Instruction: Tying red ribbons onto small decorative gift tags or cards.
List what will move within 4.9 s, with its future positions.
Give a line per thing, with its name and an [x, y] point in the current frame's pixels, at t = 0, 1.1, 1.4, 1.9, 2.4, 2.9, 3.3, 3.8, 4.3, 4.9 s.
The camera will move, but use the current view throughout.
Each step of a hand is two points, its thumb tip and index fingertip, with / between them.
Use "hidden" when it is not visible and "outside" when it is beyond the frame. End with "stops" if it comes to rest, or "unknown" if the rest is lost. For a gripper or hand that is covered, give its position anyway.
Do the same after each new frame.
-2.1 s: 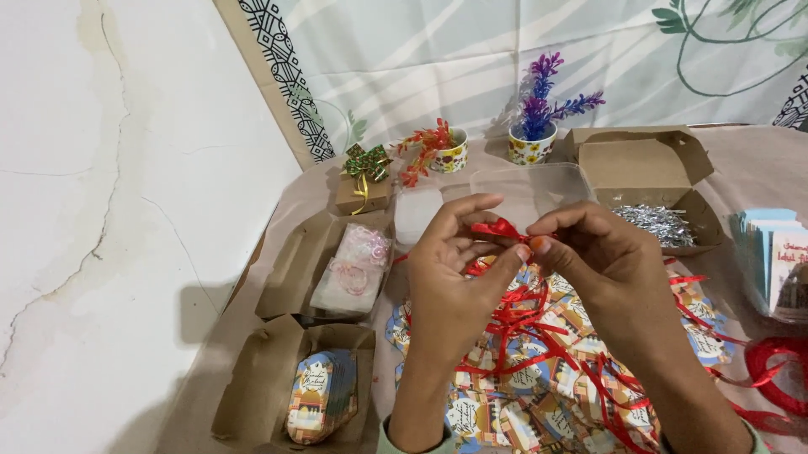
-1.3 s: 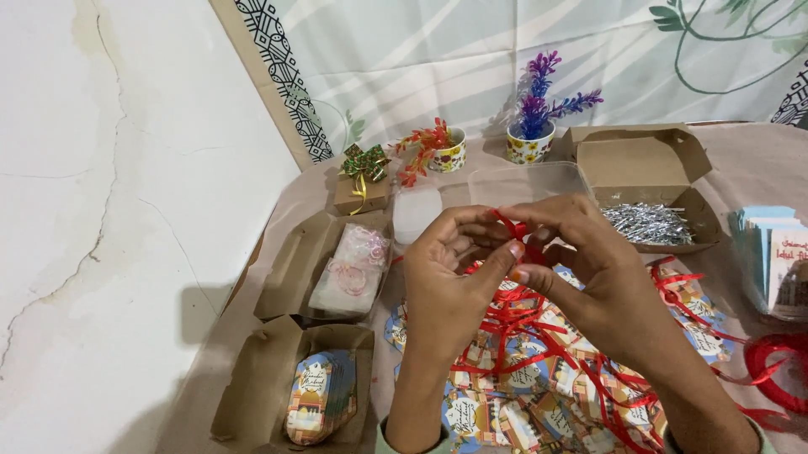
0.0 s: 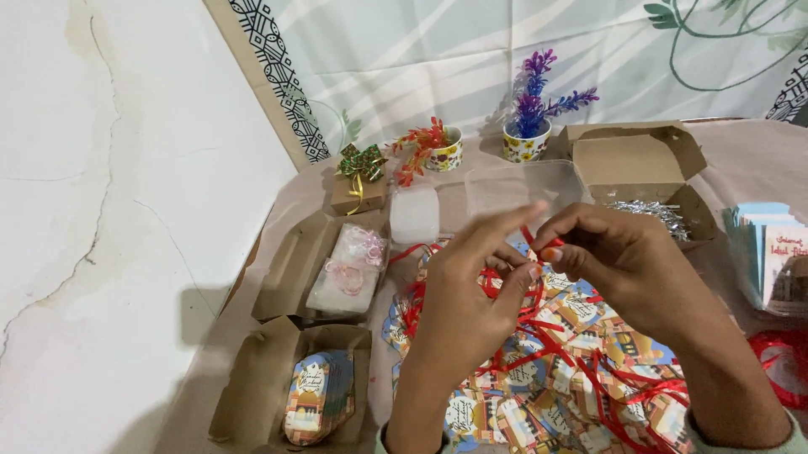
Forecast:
red ribbon bow: [535, 246] [547, 248] [532, 238] [543, 238] [490, 248] [493, 254] [493, 255] [488, 258] [547, 271] [546, 286]
left hand: [536, 268]/[544, 205] [541, 268]/[545, 262] [529, 250]/[528, 246] [538, 249]/[542, 249] [527, 254]/[522, 234] [527, 252]/[513, 228] [519, 261]/[497, 228] [517, 278]/[492, 237] [490, 251]/[460, 203] [480, 245]/[468, 219]
right hand: [547, 253]/[539, 252] [547, 250]/[541, 252] [553, 246]/[541, 216] [546, 236]/[543, 241] [539, 243]/[533, 244] [535, 249]/[529, 243] [529, 254]/[526, 245] [521, 257]/[521, 249] [559, 262]/[555, 260] [533, 314]/[524, 322]

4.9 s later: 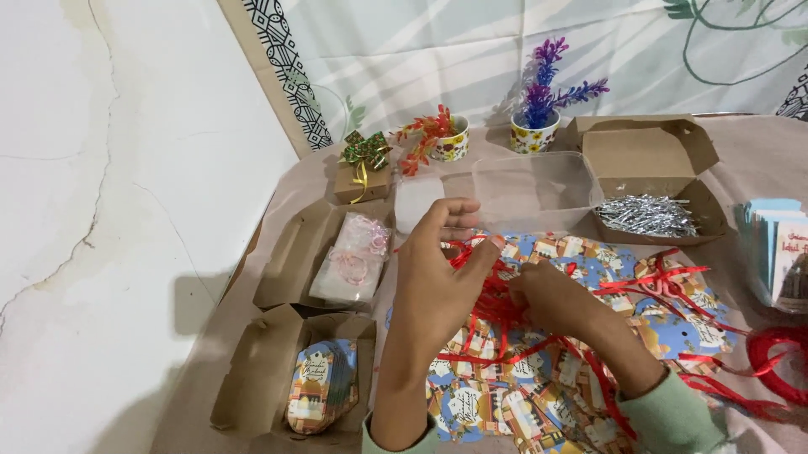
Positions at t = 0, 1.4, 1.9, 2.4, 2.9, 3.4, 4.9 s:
red ribbon strip: [508, 300] [524, 241] [529, 225] [530, 247] [525, 239] [534, 245] [530, 219]
left hand: [495, 236]/[482, 209] [511, 242]/[516, 254] [513, 244]/[527, 253] [539, 252]/[543, 274] [510, 237]/[518, 248] [491, 214]/[497, 228] [528, 228]/[519, 218]
right hand: [539, 308]/[529, 315] [539, 245]/[537, 244] [539, 250]/[533, 250] [535, 245]/[533, 249] [545, 243]/[537, 248] [557, 257]/[556, 256] [545, 234]/[545, 218]

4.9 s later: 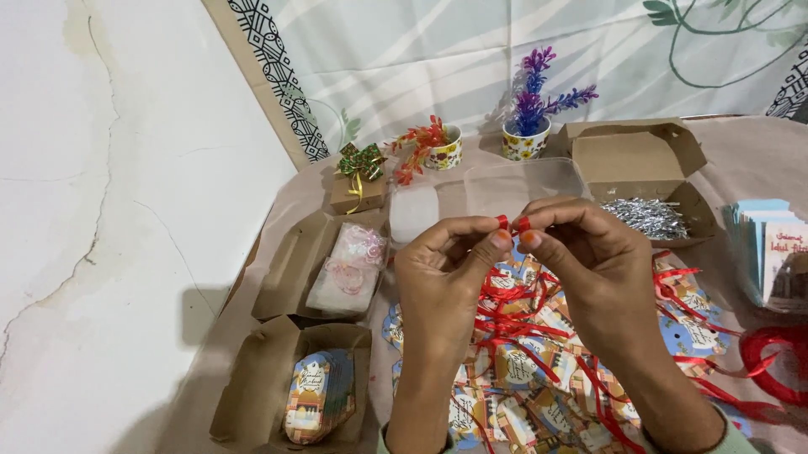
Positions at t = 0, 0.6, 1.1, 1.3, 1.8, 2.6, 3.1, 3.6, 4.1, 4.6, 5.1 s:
red ribbon strip: [511, 226] [511, 231] [512, 240] [512, 240] [511, 241] [519, 242] [517, 249] stops
left hand: [509, 234]/[501, 225] [509, 240]/[498, 229] [507, 244]/[504, 226] [507, 243]/[506, 223] [518, 253]/[517, 229] [517, 250]/[516, 236] [511, 251]/[512, 238] [507, 250]/[509, 242] [508, 252]/[505, 245] [495, 252]/[495, 242] [515, 261]/[506, 250]
right hand: [527, 240]/[526, 224] [523, 241]/[523, 227] [521, 243]/[516, 232] [522, 241]/[517, 232] [524, 242]/[519, 239] [524, 251]/[513, 234] [524, 253]/[513, 244] [531, 250]/[525, 241] [530, 250]/[525, 242] [533, 251]/[513, 254] [520, 254]/[517, 244]

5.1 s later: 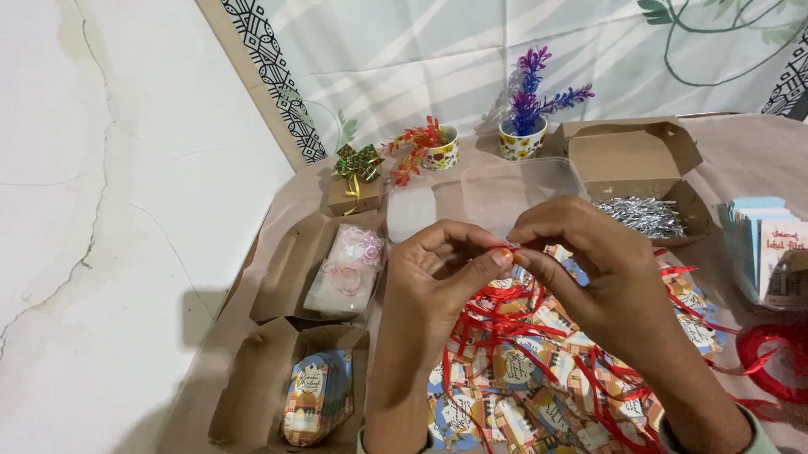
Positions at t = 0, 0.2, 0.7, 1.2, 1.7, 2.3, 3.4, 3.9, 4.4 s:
red ribbon strip: [510, 252] [509, 246] [508, 240] [497, 242] [497, 251] [495, 262] [501, 255] [500, 245] [508, 240]
left hand: [511, 262]/[502, 250] [509, 253]/[501, 244] [501, 244]/[510, 232] [486, 245]/[496, 236] [491, 257]/[493, 244] [493, 269]/[491, 255] [495, 259]/[493, 247] [496, 254]/[496, 241] [487, 254]/[496, 248]
right hand: [516, 254]/[512, 244] [513, 248]/[515, 245] [520, 242]/[516, 240] [515, 246]/[500, 239] [507, 255]/[502, 249] [506, 263]/[501, 261] [513, 253]/[498, 251] [499, 267]/[496, 234] [537, 227]/[529, 225]

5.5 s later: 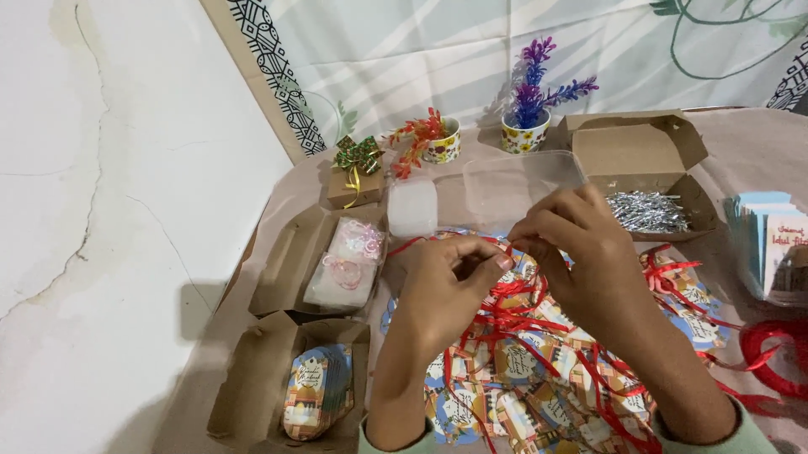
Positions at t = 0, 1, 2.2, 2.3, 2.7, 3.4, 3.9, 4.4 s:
red ribbon strip: [509, 250] [509, 242] [503, 240] [506, 235] [506, 222] [512, 222] [503, 227] [500, 229]
left hand: [506, 259]/[510, 272] [470, 219]/[472, 222] [476, 220]/[481, 230] [475, 219]/[480, 228] [488, 225]/[493, 222] [512, 236]/[496, 223] [496, 236]/[493, 225] [492, 240]/[496, 228]
right hand: [525, 234]/[514, 236] [534, 242]/[531, 246] [530, 236]/[530, 243] [529, 235]/[528, 240] [520, 241]/[518, 227] [519, 239]/[529, 215] [519, 238]/[511, 229] [511, 238]/[504, 232]

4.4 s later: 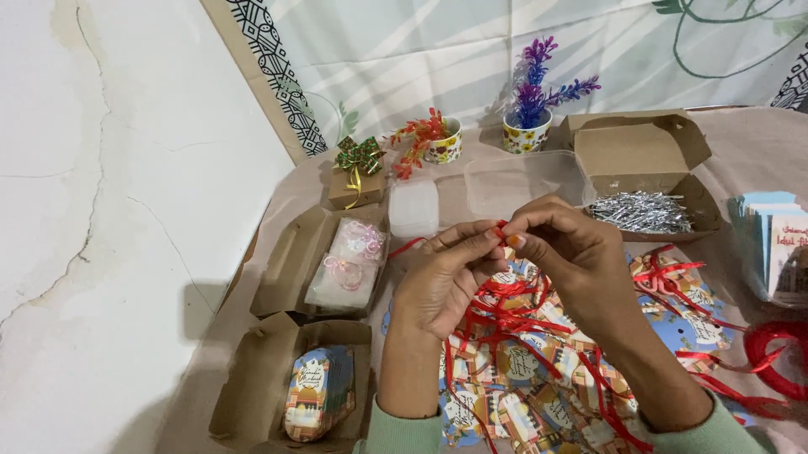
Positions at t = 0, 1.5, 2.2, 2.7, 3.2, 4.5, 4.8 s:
red ribbon strip: [501, 230] [495, 238] [505, 240] [502, 237] [501, 237] [507, 248] [508, 243]
left hand: [493, 240]/[497, 229] [492, 244]/[492, 234] [509, 248]/[501, 230] [503, 244]/[507, 226] [493, 242]/[496, 227] [503, 253]/[500, 241] [501, 248]/[499, 238]

